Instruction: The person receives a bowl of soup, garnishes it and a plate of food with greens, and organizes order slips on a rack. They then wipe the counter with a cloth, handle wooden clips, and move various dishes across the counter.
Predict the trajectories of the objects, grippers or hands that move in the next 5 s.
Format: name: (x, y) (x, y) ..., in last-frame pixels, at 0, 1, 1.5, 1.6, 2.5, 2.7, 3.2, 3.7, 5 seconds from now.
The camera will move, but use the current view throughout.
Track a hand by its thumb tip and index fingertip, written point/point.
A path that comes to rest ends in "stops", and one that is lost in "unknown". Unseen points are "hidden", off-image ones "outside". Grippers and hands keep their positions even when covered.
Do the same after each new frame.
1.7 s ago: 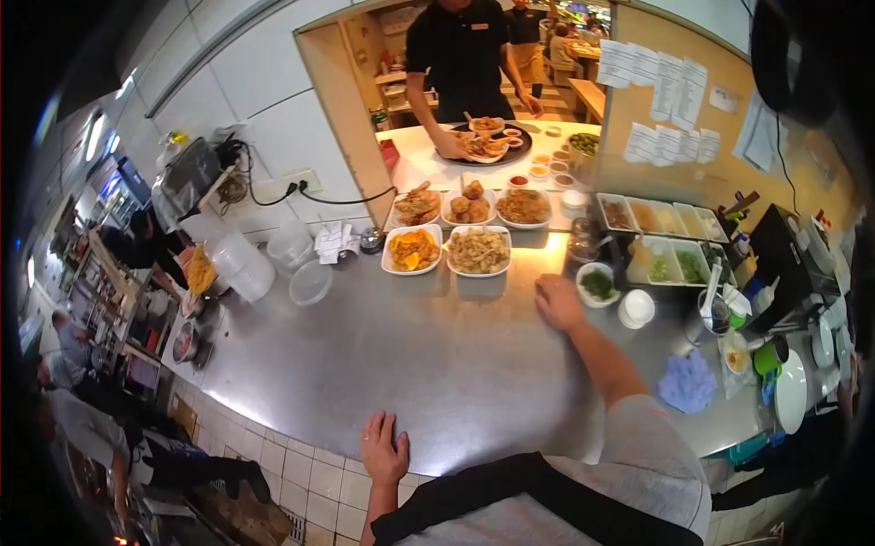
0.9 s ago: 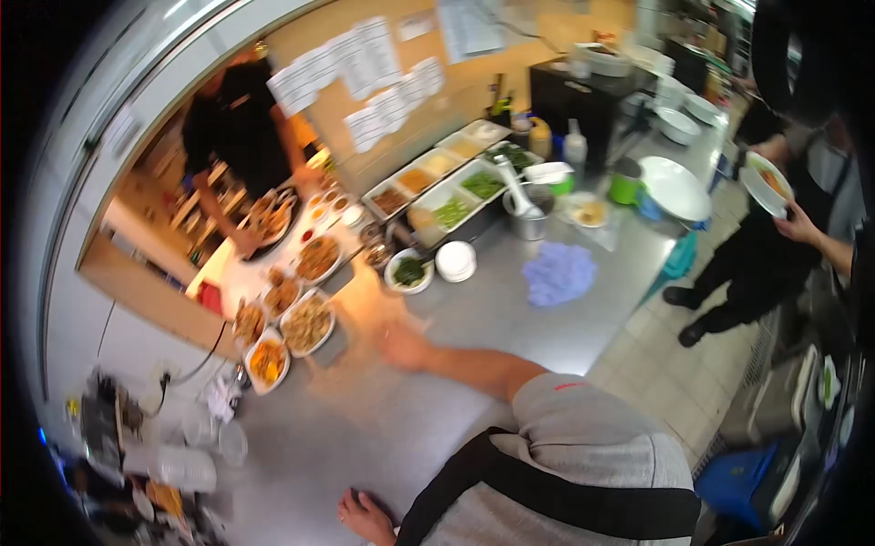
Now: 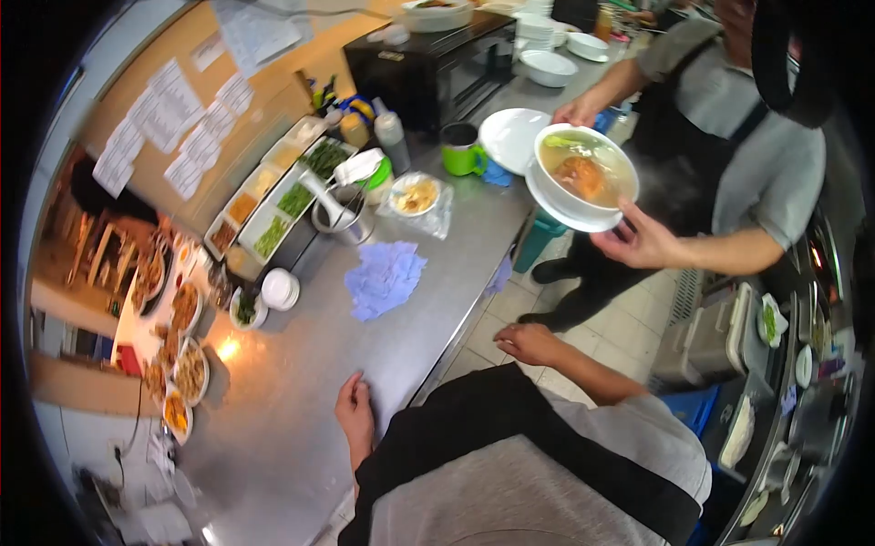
white bowl of soup on a saucer: (582, 175) (582, 175) (582, 175) (582, 175) (411, 304) (396, 324) (345, 368) (319, 370) (325, 346)
left hand: (361, 385)/(359, 376) (366, 386)/(369, 374) (384, 296)/(386, 285) (381, 285)/(382, 276) (392, 293)/(394, 281) (376, 310)/(379, 298) (330, 366)/(337, 351) (310, 393)/(313, 379) (295, 412)/(288, 409)
right hand: (502, 346)/(500, 339) (475, 401)/(463, 387) (507, 294)/(507, 266) (510, 272)/(510, 249) (490, 240)/(480, 250) (477, 260)/(468, 266) (419, 302)/(412, 299) (364, 300)/(364, 307) (266, 243)/(261, 244)

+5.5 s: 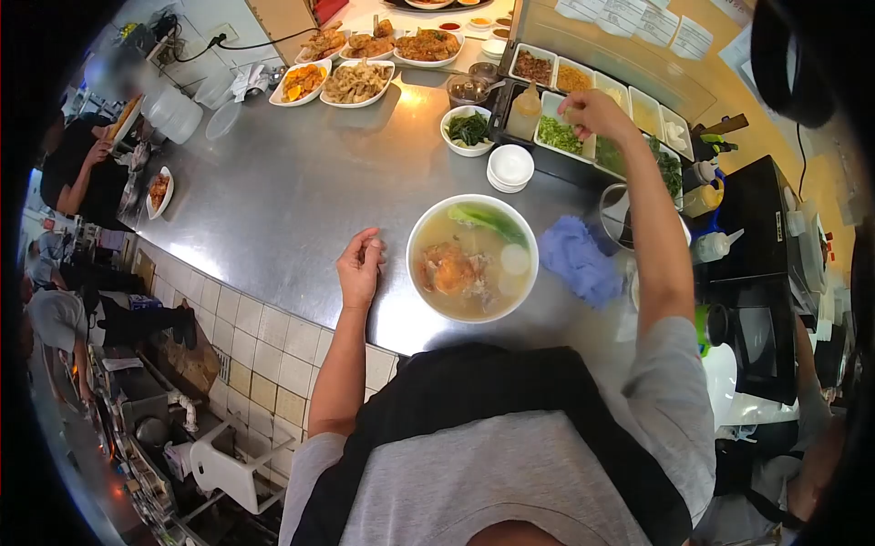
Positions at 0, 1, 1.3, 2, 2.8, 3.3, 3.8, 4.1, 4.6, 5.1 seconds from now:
white bowl of soup on a saucer: (472, 258) (472, 258) (472, 258) (472, 258) (451, 254) (377, 187) (373, 118) (383, 95) (393, 84) (393, 84)
white plate of pale fried pieces: (357, 83) (357, 83) (357, 83) (357, 83) (357, 83) (353, 84) (326, 85) stops
white plate of orange food: (301, 83) (301, 83) (301, 83) (301, 83) (301, 83) (301, 83) (282, 86) stops
left hand: (376, 242)/(377, 231) (377, 245)/(379, 236) (379, 240)/(379, 234) (379, 242)/(381, 235) (325, 136)/(330, 133) (327, 94)/(333, 89) (303, 99)/(309, 92) (300, 107)/(304, 103) (298, 196)/(299, 185) (323, 214)/(313, 197)
right hand: (566, 115)/(560, 115) (522, 60)/(525, 61) (537, 56)/(537, 58) (500, 224)/(488, 206) (480, 296)/(497, 274) (388, 223)/(421, 210) (385, 140)/(413, 130) (396, 111)/(420, 103) (383, 129)/(382, 130) outside

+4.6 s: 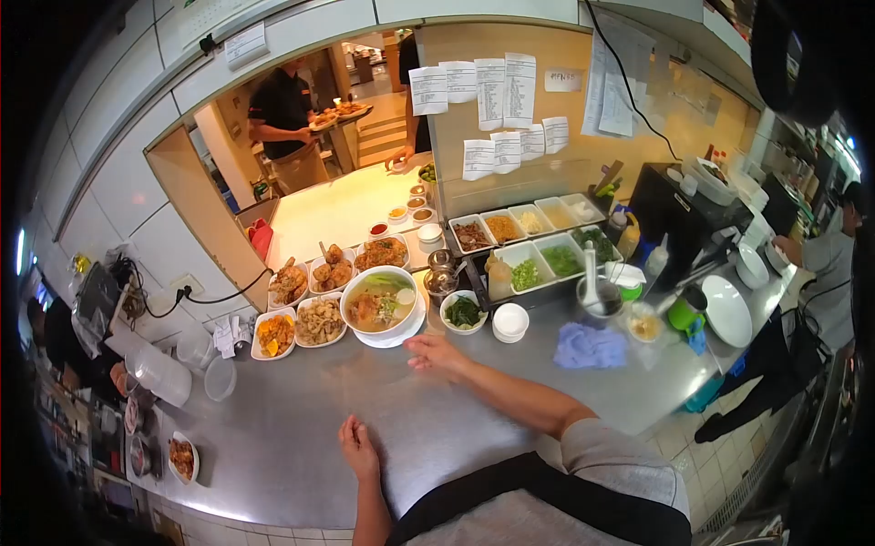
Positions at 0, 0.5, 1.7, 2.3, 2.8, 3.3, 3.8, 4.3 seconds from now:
left hand: (360, 428)/(353, 418) (396, 432)/(379, 422) (395, 432)/(379, 422) (396, 430)/(380, 420) (397, 430)/(380, 420) (394, 428)/(378, 418) (383, 333)/(381, 336) (388, 325)/(373, 332)
right hand: (409, 344)/(404, 345) (483, 99)/(480, 96) (479, 100)/(477, 98) (502, 138)/(498, 138) (513, 135)/(503, 122) (516, 135)/(507, 132) (609, 355)/(586, 353) (582, 371)/(577, 364)

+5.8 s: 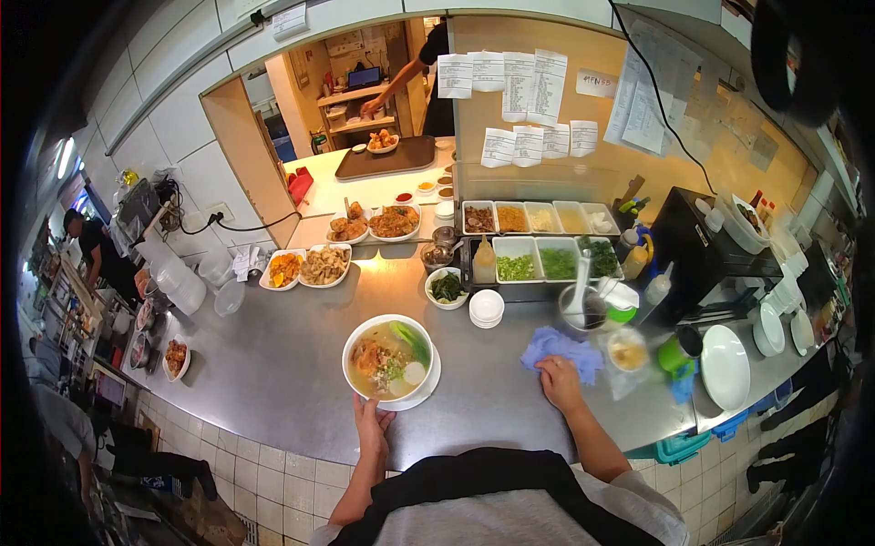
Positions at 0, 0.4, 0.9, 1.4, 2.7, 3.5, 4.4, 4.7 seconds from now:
crumpled blue cloth: (562, 354) (562, 353) (564, 354) (563, 355) (550, 372) stops
left hand: (374, 397)/(359, 390) (375, 399)/(358, 393) (375, 399)/(358, 392) (374, 398)/(353, 392) (324, 396)/(305, 386) unknown
right hand: (545, 372)/(540, 368) (545, 371)/(540, 367) (545, 371)/(540, 367) (544, 360)/(539, 357) (466, 102)/(463, 88) (522, 122)/(519, 106) (563, 112)/(554, 86) (564, 120)/(552, 92)

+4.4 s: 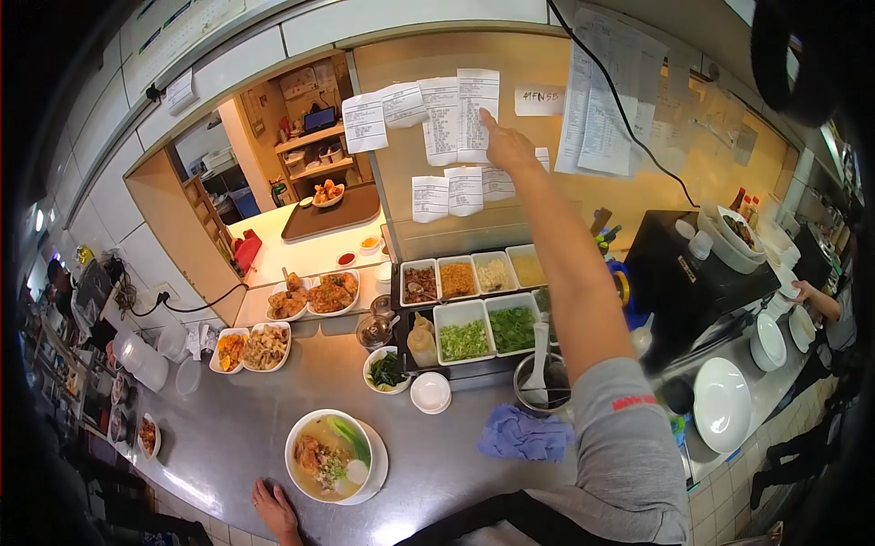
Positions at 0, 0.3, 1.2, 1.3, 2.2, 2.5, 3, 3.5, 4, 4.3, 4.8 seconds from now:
right hand: (498, 145)/(485, 112) (501, 155)/(483, 121) (494, 169)/(477, 138) (492, 169)/(476, 137) (490, 181)/(475, 150) (488, 181)/(476, 156) (474, 168)/(461, 133) (463, 162)/(450, 122) (466, 170)/(448, 134) (466, 174)/(449, 140) (468, 181)/(449, 149)

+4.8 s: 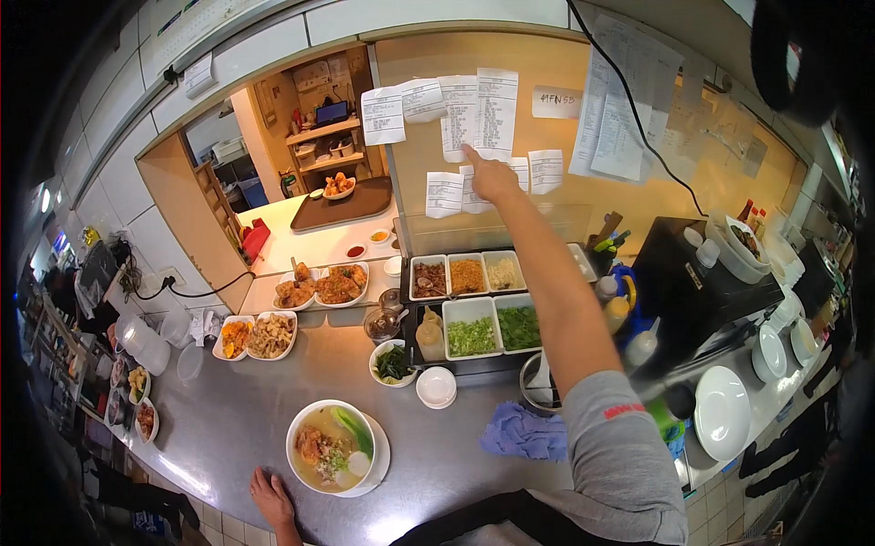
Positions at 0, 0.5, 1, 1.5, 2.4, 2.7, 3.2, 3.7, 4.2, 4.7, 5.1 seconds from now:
right hand: (483, 179)/(466, 146) (476, 211)/(475, 214) (532, 224)/(532, 211) (509, 224)/(511, 200) (482, 241)/(475, 210) (460, 251)/(469, 254) (385, 160)/(384, 149) (386, 151)/(384, 134) (392, 149)/(387, 129) (400, 138)/(396, 122) (401, 140)/(390, 124)

